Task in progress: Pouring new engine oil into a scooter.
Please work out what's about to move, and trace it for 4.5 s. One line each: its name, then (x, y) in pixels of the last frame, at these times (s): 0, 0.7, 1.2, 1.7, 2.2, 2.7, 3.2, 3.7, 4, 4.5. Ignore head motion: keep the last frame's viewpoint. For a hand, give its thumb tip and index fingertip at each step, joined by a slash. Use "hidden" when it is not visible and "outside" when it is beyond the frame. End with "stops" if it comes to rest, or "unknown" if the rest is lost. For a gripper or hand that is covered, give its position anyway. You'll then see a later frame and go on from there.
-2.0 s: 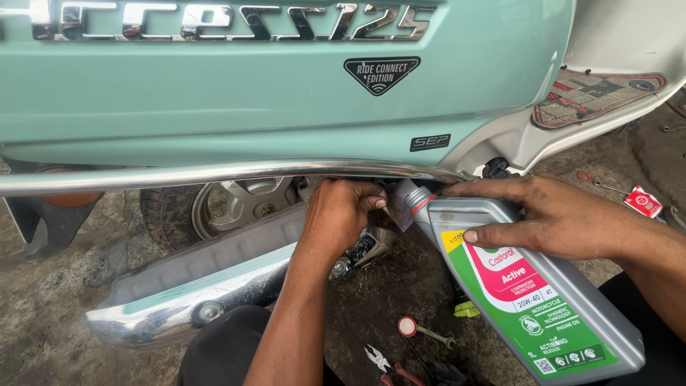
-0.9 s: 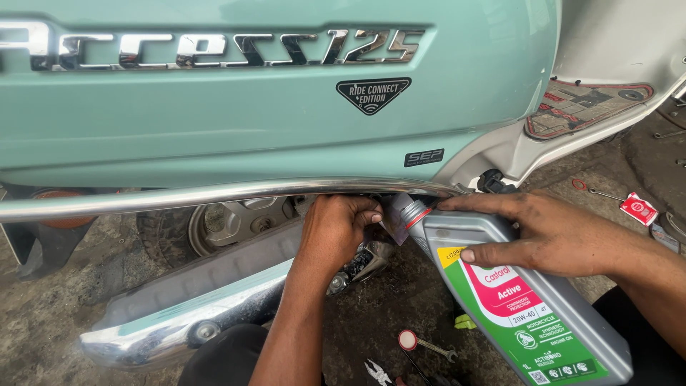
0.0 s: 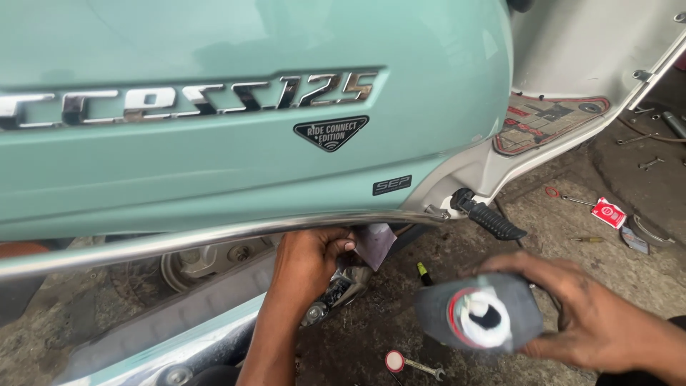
grey Castrol engine oil bottle: (479, 317) (485, 347) (489, 366) (476, 323) (468, 326) (477, 320) (489, 306) (488, 312) (485, 312) (481, 312)
right hand: (509, 353)/(481, 271) outside/(483, 376) outside/(475, 347) (500, 343)/(487, 299) (495, 337)/(488, 294) (501, 305)/(491, 253) (470, 266)/(450, 236) (440, 255)/(427, 235) (433, 251)/(428, 234) (427, 248)/(428, 239)

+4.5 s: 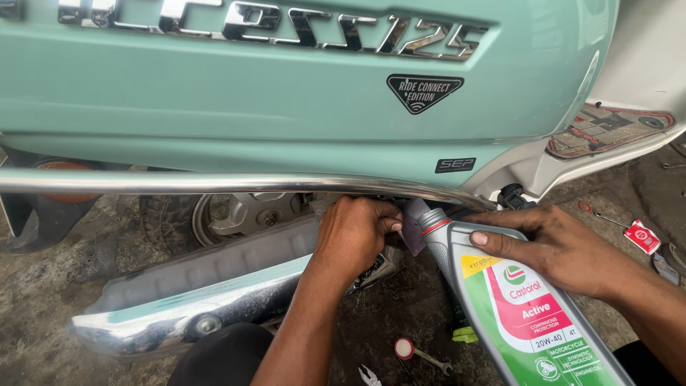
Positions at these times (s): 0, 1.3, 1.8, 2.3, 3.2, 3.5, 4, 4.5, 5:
right hand: (475, 240)/(471, 233) (470, 234)/(470, 239) (469, 233)/(475, 244) stops

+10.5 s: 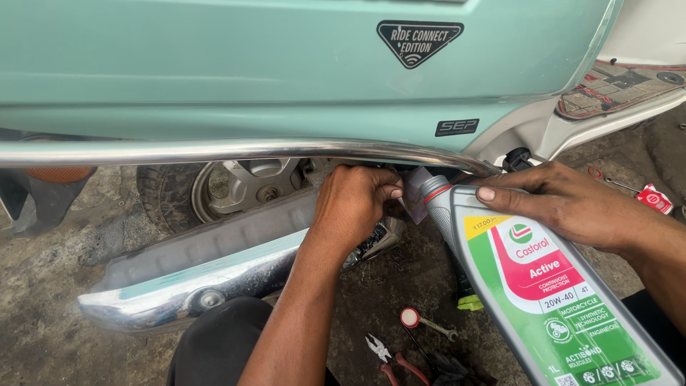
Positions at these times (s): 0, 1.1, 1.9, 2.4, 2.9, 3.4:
grey Castrol engine oil bottle: (541, 281) (500, 275) hidden hidden hidden (513, 350)
left hand: (400, 187)/(400, 188) (403, 184)/(406, 180) (399, 203)/(399, 196) (404, 201)/(406, 193) (404, 215)/(407, 206) (390, 275)/(386, 245)
right hand: (482, 197)/(485, 207) (521, 298)/(522, 224) (550, 364)/(526, 347) unknown

